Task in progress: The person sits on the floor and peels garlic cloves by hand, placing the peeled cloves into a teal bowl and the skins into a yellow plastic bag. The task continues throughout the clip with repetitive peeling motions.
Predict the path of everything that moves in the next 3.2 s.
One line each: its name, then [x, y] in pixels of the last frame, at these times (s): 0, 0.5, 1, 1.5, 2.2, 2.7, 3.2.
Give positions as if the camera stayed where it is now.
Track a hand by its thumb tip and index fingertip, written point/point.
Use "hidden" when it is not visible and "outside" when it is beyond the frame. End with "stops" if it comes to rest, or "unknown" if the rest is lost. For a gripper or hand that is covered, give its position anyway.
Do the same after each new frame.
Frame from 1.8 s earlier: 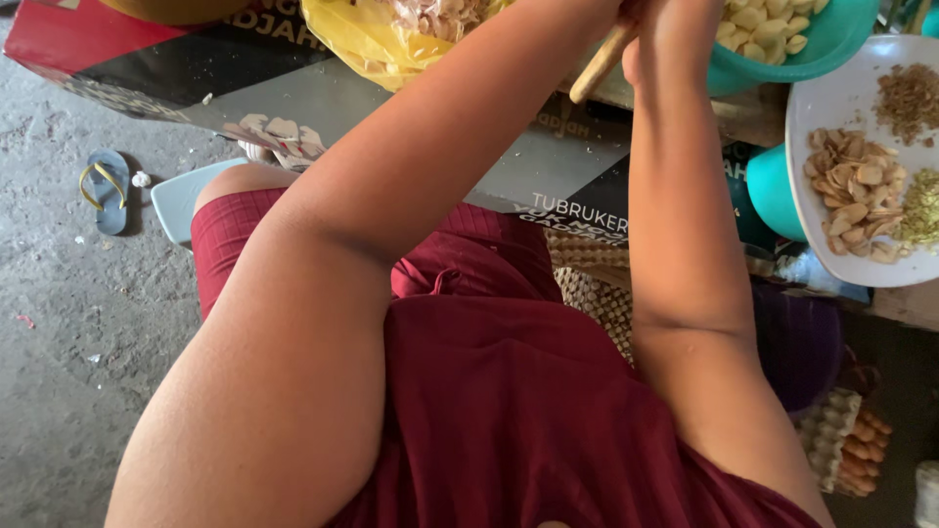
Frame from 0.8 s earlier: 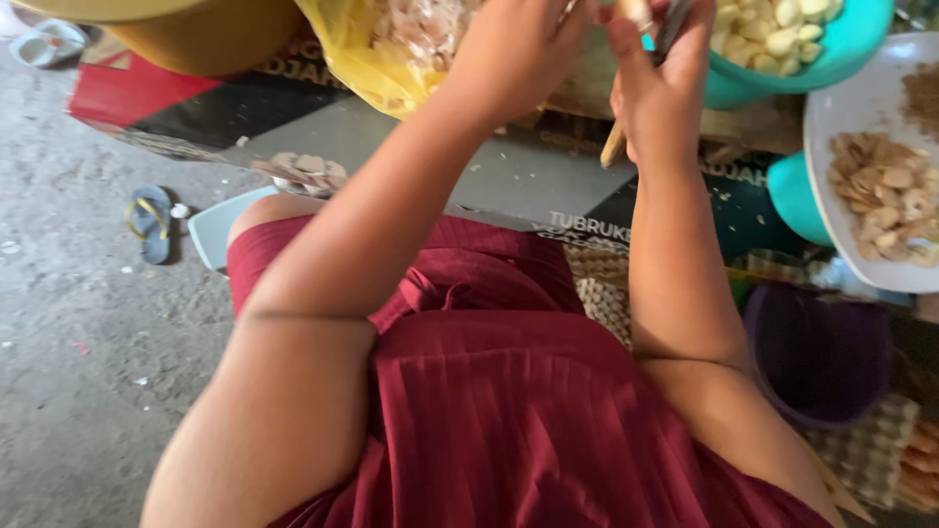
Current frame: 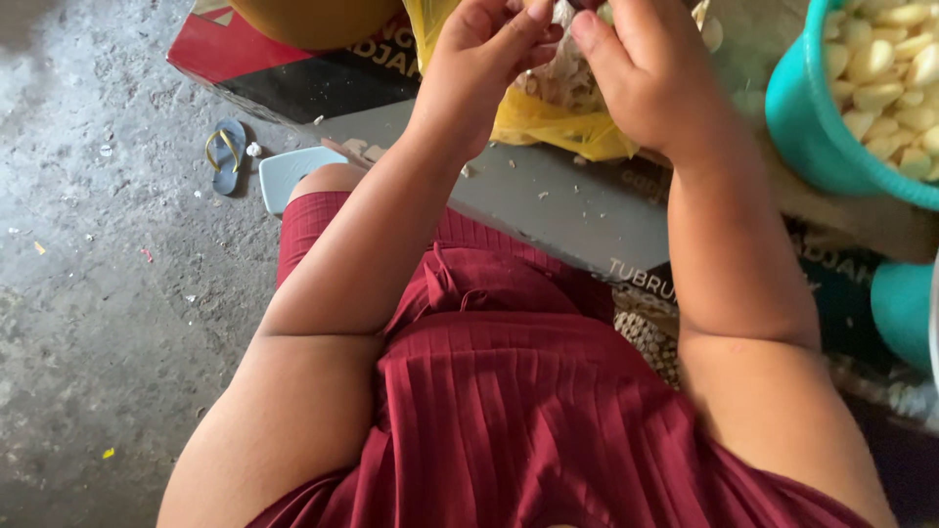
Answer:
knife with wooden handle: [668, 62] [625, 6] hidden hidden hidden hidden hidden
left hand: [538, 5]/[547, 2] outside [534, 15]/[529, 15] outside/[548, 25] [582, 6]/[575, 15] [584, 14]/[579, 13] [560, 25]/[559, 27]
right hand: [589, 25]/[585, 1] [616, 17]/outside [603, 17]/[608, 15] [597, 20]/[609, 21] [599, 9]/[615, 6] [598, 6]/[611, 2] [624, 6]/[633, 23]

